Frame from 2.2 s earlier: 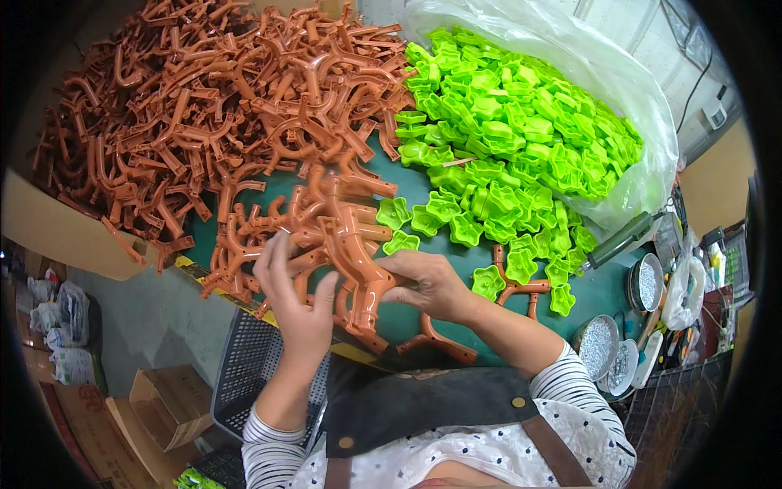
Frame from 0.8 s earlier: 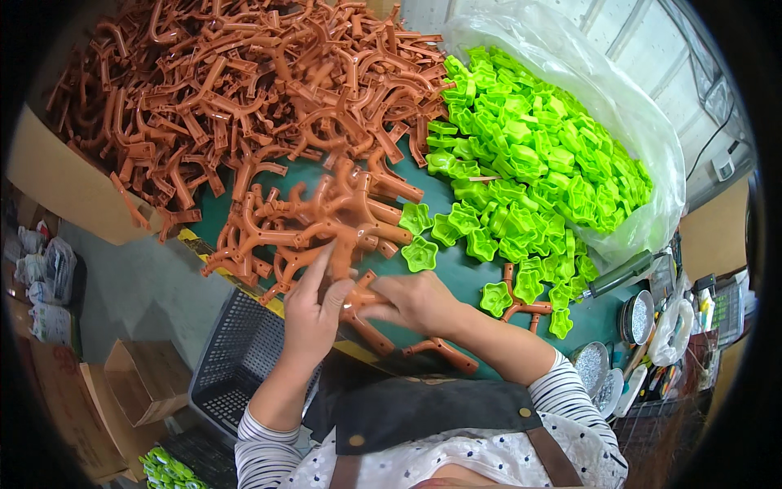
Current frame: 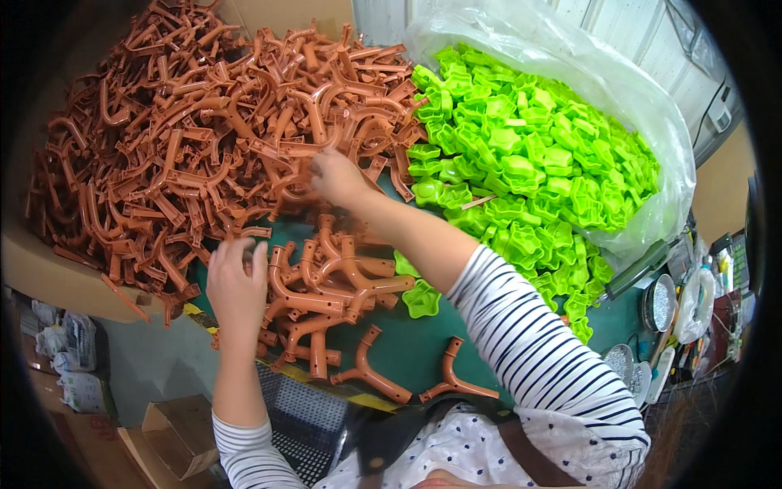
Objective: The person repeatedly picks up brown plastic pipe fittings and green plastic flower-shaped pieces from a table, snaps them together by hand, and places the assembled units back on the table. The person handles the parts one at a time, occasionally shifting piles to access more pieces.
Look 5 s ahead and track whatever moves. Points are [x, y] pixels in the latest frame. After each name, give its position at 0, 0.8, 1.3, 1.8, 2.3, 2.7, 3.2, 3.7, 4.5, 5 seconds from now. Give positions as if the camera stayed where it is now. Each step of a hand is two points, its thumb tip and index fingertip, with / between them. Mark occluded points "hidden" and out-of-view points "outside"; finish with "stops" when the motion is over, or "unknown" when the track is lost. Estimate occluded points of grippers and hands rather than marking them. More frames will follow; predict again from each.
brown Y-shaped fitting half: [320, 183] [452, 212] [398, 285] [428, 302] [435, 296] [359, 288] stops
brown Y-shaped fitting half: hidden [263, 195] [377, 298] [418, 305] [427, 298] [359, 292] stops
brown Y-shaped fitting half: hidden hidden hidden hidden hidden [436, 190] [433, 208] stops
brown Y-shaped fitting half: hidden hidden hidden hidden hidden hidden [384, 180] [441, 215] [401, 279] [406, 284]
brown Y-shaped fitting half: hidden hidden hidden hidden hidden hidden hidden [303, 171] [377, 286] [396, 283]
left hand: [261, 248]/[250, 248] [267, 202]/[263, 202] [394, 272]/[408, 262] [443, 296]/[427, 293] [444, 314]/[439, 291] [351, 181]/[339, 170] [386, 211]/[383, 196] [293, 171]/[296, 167] [379, 245]/[387, 233] [412, 266]/[404, 244]
right hand: [313, 180]/[315, 165] [452, 243]/[448, 220] [408, 321]/[407, 277] [433, 336]/[429, 298] [433, 335]/[442, 309] [423, 204]/[441, 209] [393, 220]/[397, 180] [433, 235]/[432, 226] [410, 312]/[400, 275] [415, 306]/[406, 265]

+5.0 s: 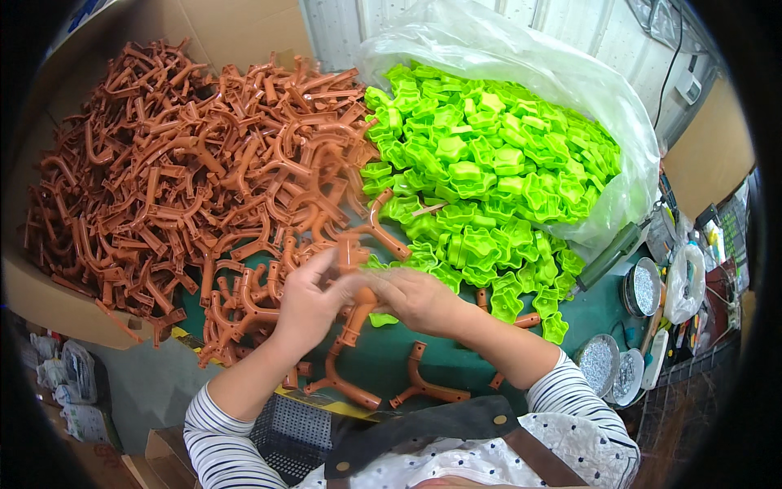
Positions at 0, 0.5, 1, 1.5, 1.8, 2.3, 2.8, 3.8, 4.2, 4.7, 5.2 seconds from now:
brown Y-shaped fitting half: [359, 291] [356, 239] [368, 217] [378, 227] stops
brown Y-shaped fitting half: [351, 291] [351, 241] [365, 220] [377, 230] stops
brown Y-shaped fitting half: hidden hidden hidden [334, 127] [328, 141] [350, 127] [370, 166] [370, 323] [371, 360] [368, 339] [383, 336]
brown Y-shaped fitting half: hidden hidden hidden hidden [290, 136] [323, 127] [327, 155] [341, 328] [365, 348] [361, 333] [371, 331]
left hand: [359, 272]/[354, 254] [355, 220]/[352, 213] [369, 195]/[370, 193] [303, 137]/[296, 134] [292, 133]/[277, 118] [323, 128]/[328, 116] [320, 148]/[324, 151] [279, 287]/[339, 285] [352, 322]/[373, 303] [337, 310]/[349, 303] [348, 310]/[357, 301]
right hand: [373, 312]/[358, 273] [365, 272]/[375, 247] [374, 241]/[391, 227] [339, 135]/[348, 130] [332, 140]/[338, 139] [346, 109]/[347, 106] [386, 144]/[385, 141] [385, 348]/[376, 309] [386, 371]/[377, 336] [391, 344]/[380, 314] [396, 341]/[388, 311]

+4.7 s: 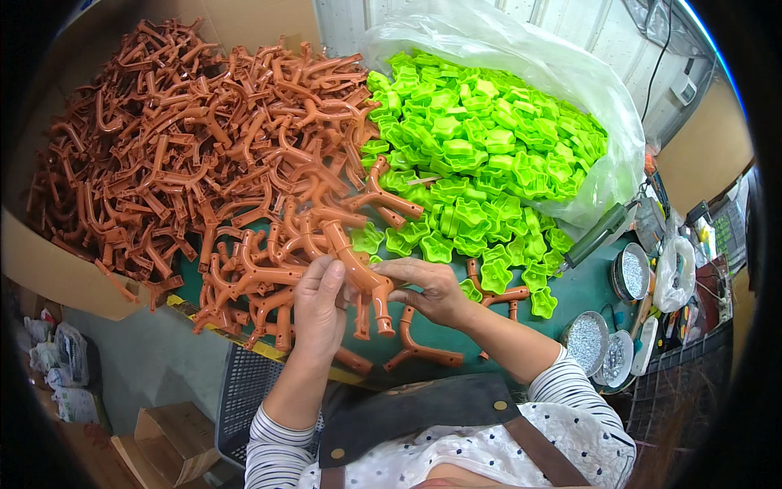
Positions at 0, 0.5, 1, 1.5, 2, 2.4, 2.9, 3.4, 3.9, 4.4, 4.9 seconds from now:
brown Y-shaped fitting half: [386, 213] [386, 213] [386, 213] [386, 213] hidden hidden hidden hidden hidden [396, 155] [402, 182]
brown Y-shaped fitting half: [365, 276] [379, 272] [377, 291] [367, 278] [379, 252] [443, 202] [426, 183] [445, 178] [445, 178] [445, 178] hidden
brown Y-shaped fitting half: [357, 289] [367, 287] [368, 300] [357, 290] [361, 268] [384, 207] [376, 195] [391, 214] [391, 214] [391, 214] hidden
brown Y-shaped fitting half: [487, 298] [487, 298] [487, 298] [487, 298] [487, 298] [487, 298] [487, 298] [532, 250] [468, 199] [483, 202] [424, 183]
left hand: [336, 261]/[347, 257] [346, 261]/[354, 255] [375, 302]/[372, 278] [365, 284]/[367, 269] [372, 265]/[370, 251] [380, 191]/[378, 179] [376, 167]/[376, 151] [415, 188]/[401, 175] [412, 185]/[409, 169] [400, 130]/[400, 133] [410, 148]/[417, 151]
right hand: [385, 301]/[376, 269] [391, 297]/[384, 266] [385, 328]/[396, 297] [385, 312]/[401, 286] [386, 295]/[407, 275] [470, 241]/[486, 204] [504, 310]/[510, 297] [550, 272]/[549, 256] [472, 221]/[477, 202] [479, 225]/[488, 205] [431, 214]/[436, 179]

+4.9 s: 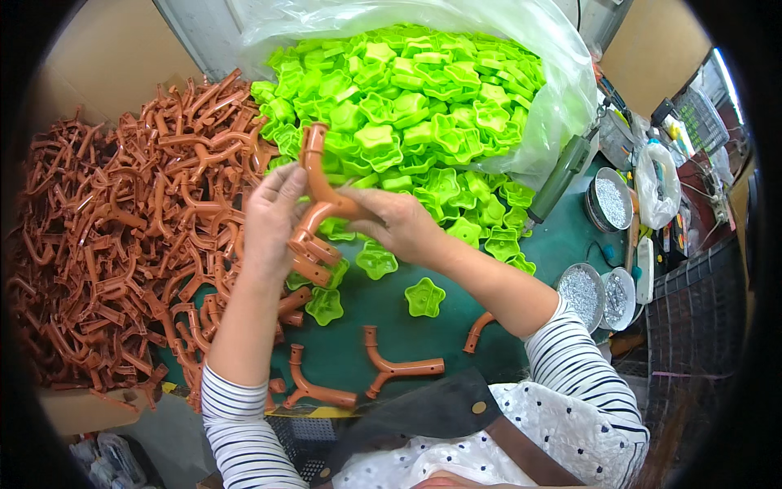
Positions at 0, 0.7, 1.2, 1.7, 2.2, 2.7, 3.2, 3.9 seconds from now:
brown Y-shaped fitting half: [308, 205] [312, 284] [281, 288] [292, 293] [288, 262] [310, 271] [310, 271] hidden
brown Y-shaped fitting half: [328, 202] [320, 284] [286, 287] [295, 292] [290, 258] [312, 267] [312, 267] hidden
thin pinkish-brown stick: [336, 190] [336, 190] [336, 190] [336, 190] [328, 193] [669, 155] hidden hidden
left hand: [295, 170]/[307, 166] [316, 272]/[320, 253] [265, 272]/[271, 252] [296, 290]/[292, 272] [287, 222]/[278, 215] [326, 195]/[325, 193] [330, 198]/[328, 187] [348, 284]/[339, 276]
right hand: [351, 231]/[342, 190] [351, 304]/[359, 278] [332, 298]/[318, 268] [342, 303]/[333, 271] [342, 181]/[348, 177] [687, 151]/[678, 143] [619, 142]/[634, 114] [410, 228]/[392, 225]

